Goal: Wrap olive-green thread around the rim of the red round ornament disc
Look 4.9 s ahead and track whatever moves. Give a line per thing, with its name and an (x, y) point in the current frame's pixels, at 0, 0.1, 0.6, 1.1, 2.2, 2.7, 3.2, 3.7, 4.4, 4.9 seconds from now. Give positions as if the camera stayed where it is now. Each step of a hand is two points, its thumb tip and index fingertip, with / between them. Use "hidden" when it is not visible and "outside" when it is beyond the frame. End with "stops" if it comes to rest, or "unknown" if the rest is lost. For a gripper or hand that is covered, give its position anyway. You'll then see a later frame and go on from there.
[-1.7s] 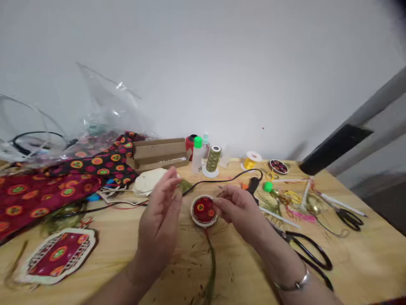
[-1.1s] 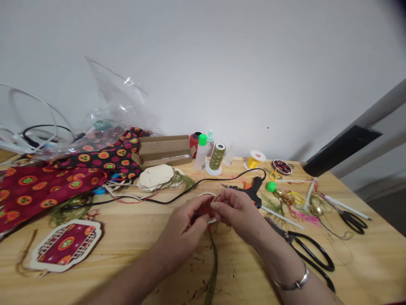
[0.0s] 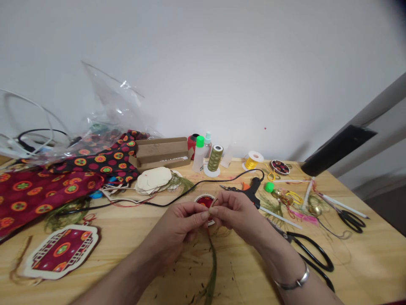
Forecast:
thin olive-green thread: (210, 211) (210, 211) (211, 213) (209, 210) (196, 206) (205, 204) (206, 206) stops
left hand: (212, 213)/(214, 218) (213, 213)/(214, 219) (212, 215)/(214, 219) (211, 210)/(213, 215) (203, 200)/(202, 202) (206, 205)/(209, 209) (211, 208)/(215, 213) (211, 210)/(215, 213) (208, 210)/(210, 216) (213, 211)/(217, 214)
right hand: (209, 211)/(215, 214) (209, 211)/(215, 214) (208, 212)/(217, 214) (208, 209)/(209, 210) (188, 260)/(197, 257) (205, 203)/(201, 206) (207, 202)/(212, 209) (209, 201)/(216, 209) stops

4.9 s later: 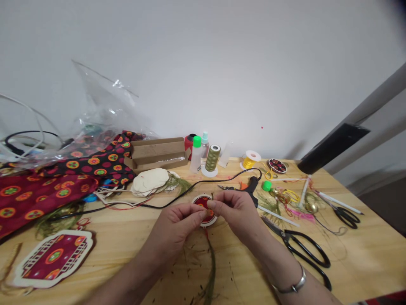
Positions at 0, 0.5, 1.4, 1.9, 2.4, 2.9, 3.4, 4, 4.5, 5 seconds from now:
left hand: (211, 212)/(215, 215) (210, 211)/(215, 210) (207, 208)/(212, 212) (207, 208)/(210, 211) (210, 220)/(214, 223) (209, 223)/(217, 228) (193, 198)/(197, 189) (206, 208)/(214, 208) (209, 210)/(212, 215) (208, 211)/(209, 217)
right hand: (208, 203)/(216, 211) (206, 203)/(211, 210) (206, 206)/(205, 209) (213, 200)/(212, 207) (218, 194)/(217, 201) (212, 196)/(216, 205) (205, 206)/(211, 213) stops

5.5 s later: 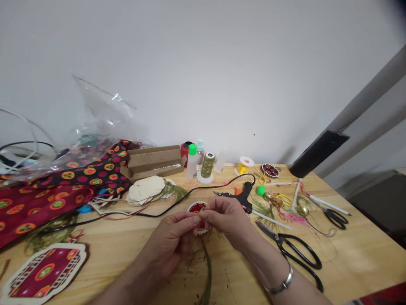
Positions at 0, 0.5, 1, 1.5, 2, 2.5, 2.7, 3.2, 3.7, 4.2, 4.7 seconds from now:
thin olive-green thread: (200, 215) (199, 214) (200, 215) (201, 216) (198, 213) (190, 213) (195, 211) (199, 215) stops
left hand: (202, 217)/(204, 224) (201, 218)/(205, 223) (204, 218)/(207, 220) (203, 218)/(206, 221) (198, 211)/(199, 213) (194, 210)/(191, 213) (197, 212)/(195, 215) (203, 217)/(208, 217) stops
right hand: (199, 214)/(206, 220) (198, 211)/(202, 221) (200, 210)/(206, 216) (202, 211)/(199, 219) (206, 215)/(204, 226) (189, 263)/(196, 268) (205, 203)/(203, 202) (197, 210)/(198, 216) (201, 211)/(205, 216) stops

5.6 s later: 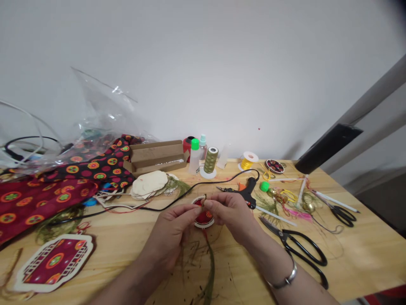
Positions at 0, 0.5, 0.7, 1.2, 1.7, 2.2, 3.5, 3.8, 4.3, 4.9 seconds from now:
thin olive-green thread: (202, 208) (201, 210) (202, 210) (204, 209) (212, 211) (212, 210) (203, 211) (203, 212) (202, 213) (202, 206)
left hand: (205, 208)/(208, 209) (206, 210)/(209, 211) (206, 210)/(209, 213) (204, 208)/(207, 212) (213, 226)/(218, 231) (206, 223)/(211, 225) (208, 212)/(211, 214) (208, 215)/(210, 216) (207, 214)/(209, 215) (200, 208)/(202, 209)
right hand: (204, 203)/(201, 208) (202, 207)/(206, 211) (203, 208)/(208, 213) (210, 202)/(210, 207) (212, 197)/(214, 204) (209, 199)/(216, 207) (203, 209)/(208, 214) (203, 210)/(208, 215) (202, 210)/(206, 215) (208, 205)/(202, 202)

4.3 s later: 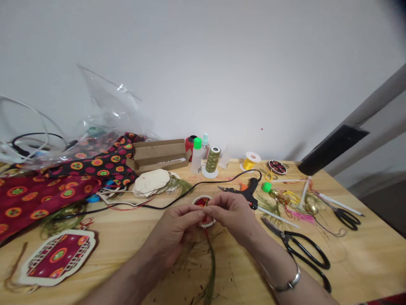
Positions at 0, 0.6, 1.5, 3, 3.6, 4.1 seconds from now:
thin olive-green thread: (204, 211) (204, 205) (193, 208) (207, 209) stops
left hand: (209, 213)/(211, 214) (202, 207)/(204, 207) (198, 203)/(194, 210) (209, 212)/(212, 214) (209, 210)/(212, 216) (205, 211)/(208, 219)
right hand: (204, 208)/(208, 213) (210, 203)/(204, 200) (189, 269)/(198, 267) (206, 205)/(206, 208) (209, 208)/(210, 214) (211, 206)/(211, 214)

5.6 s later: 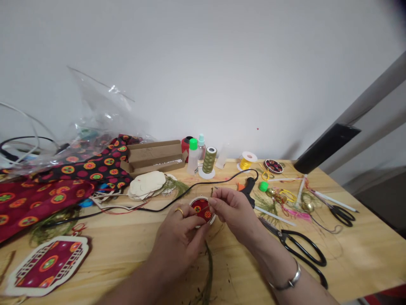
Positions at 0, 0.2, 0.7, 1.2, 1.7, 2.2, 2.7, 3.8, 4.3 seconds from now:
thin olive-green thread: (210, 208) (210, 203) (202, 207) (202, 211) (201, 212) (201, 212) (199, 211) (188, 210) (197, 211)
left hand: (206, 225)/(211, 227) (186, 204)/(190, 210) (201, 210)/(209, 201) (205, 213)/(208, 213) (205, 215)/(207, 215) (206, 216)/(207, 217) (205, 212)/(205, 215) (193, 204)/(190, 205) (204, 211)/(205, 212)
right hand: (208, 199)/(213, 207) (210, 199)/(214, 207) (204, 209)/(207, 216) (203, 209)/(205, 212) (201, 210)/(204, 213) (201, 209)/(203, 214) (201, 205)/(200, 210) (179, 287)/(190, 280) (196, 209)/(200, 207)

